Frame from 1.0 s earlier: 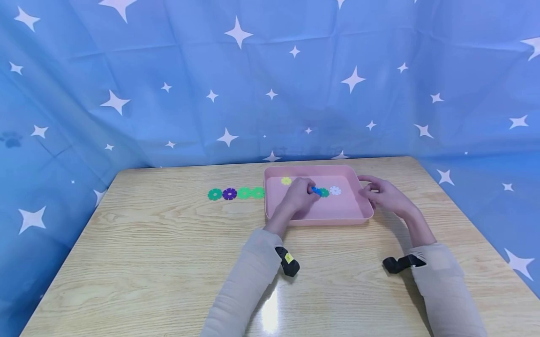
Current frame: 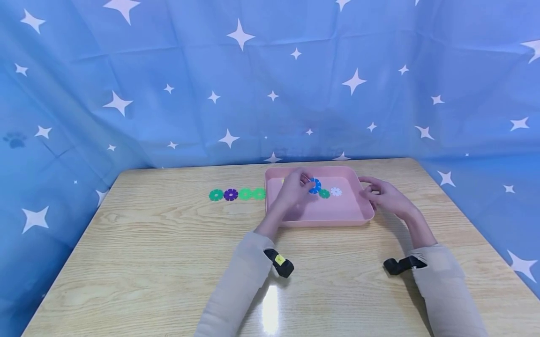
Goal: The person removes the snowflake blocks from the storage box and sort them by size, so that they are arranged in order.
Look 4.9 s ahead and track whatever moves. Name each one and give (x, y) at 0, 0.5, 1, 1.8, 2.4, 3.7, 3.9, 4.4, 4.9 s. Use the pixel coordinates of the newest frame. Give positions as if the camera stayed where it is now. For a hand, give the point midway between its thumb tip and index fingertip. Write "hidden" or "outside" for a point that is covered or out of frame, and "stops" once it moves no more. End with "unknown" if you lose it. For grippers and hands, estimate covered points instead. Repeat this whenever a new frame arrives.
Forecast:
blue snowflake block: (315, 185) (300, 183) (272, 181) (227, 185) (200, 192) stops
left hand: (321, 181) (304, 178) (276, 176) (230, 180) (204, 188) (203, 190) (205, 187) (227, 180) (261, 178)

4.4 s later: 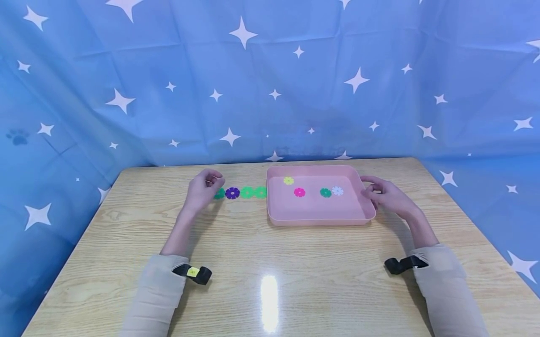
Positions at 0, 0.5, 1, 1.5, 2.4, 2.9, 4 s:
pink snowflake block: (300, 192) (300, 192) (300, 192) (300, 192) (302, 198) (304, 193) (245, 181)
left hand: (229, 179) (263, 177) (294, 182) (309, 187) (311, 198) (311, 194) (251, 182)

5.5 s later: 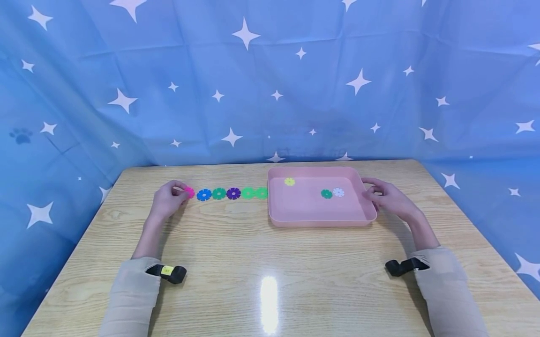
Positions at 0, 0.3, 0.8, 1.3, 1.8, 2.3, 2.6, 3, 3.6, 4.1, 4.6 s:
yellow snowflake block: (289, 182) (289, 182) (289, 182) (289, 182) (289, 182) (289, 182) (289, 182) (289, 182) (289, 182) (294, 187) (297, 191)
left hand: (194, 192) (194, 192) (194, 193) (196, 189) (220, 182) (256, 180) (281, 179) (300, 183) (307, 181) (307, 187) (304, 191)

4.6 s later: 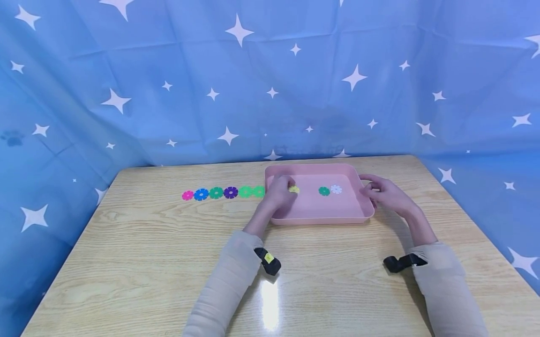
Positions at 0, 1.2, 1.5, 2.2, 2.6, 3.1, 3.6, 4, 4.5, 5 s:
yellow snowflake block: (294, 189) (283, 180) (266, 176) (222, 176) (200, 181) (176, 189) (175, 195) stops
left hand: (302, 189) (289, 176) (272, 172) (227, 173) (205, 179) (179, 187) (178, 193) (179, 194) (182, 186) (202, 180)

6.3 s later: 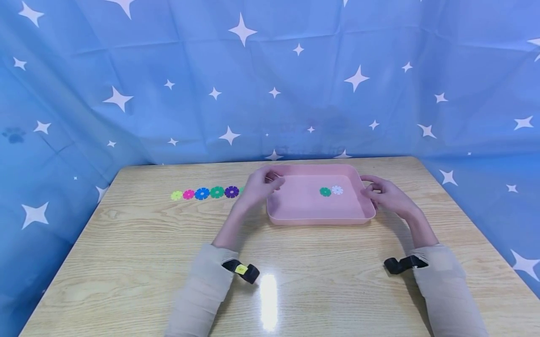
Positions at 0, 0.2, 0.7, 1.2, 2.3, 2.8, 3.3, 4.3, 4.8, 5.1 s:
small green snowflake block: (325, 192) (325, 192) (325, 192) (326, 191) (323, 189) (308, 182) (290, 174) (230, 173) (203, 176) (185, 181)
left hand: (290, 177) (304, 184) (325, 191) (333, 188) (330, 188) (314, 181) (294, 173) (234, 171) (206, 175) (188, 178)

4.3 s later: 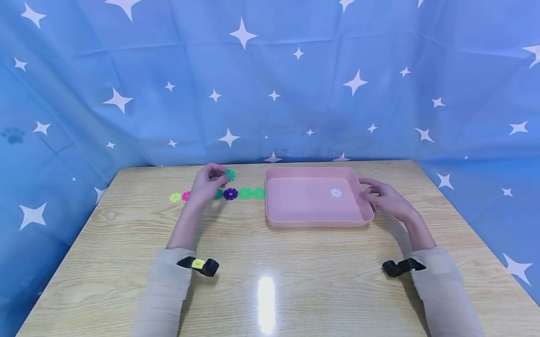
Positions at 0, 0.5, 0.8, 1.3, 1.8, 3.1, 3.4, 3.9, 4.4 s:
small green snowflake block: (229, 175) (202, 178) (185, 182) (164, 190) (163, 195) hidden (164, 197) stops
left hand: (234, 173) (205, 177) (188, 180) (167, 188) (166, 192) (189, 182) (209, 180) (245, 179) (281, 182)

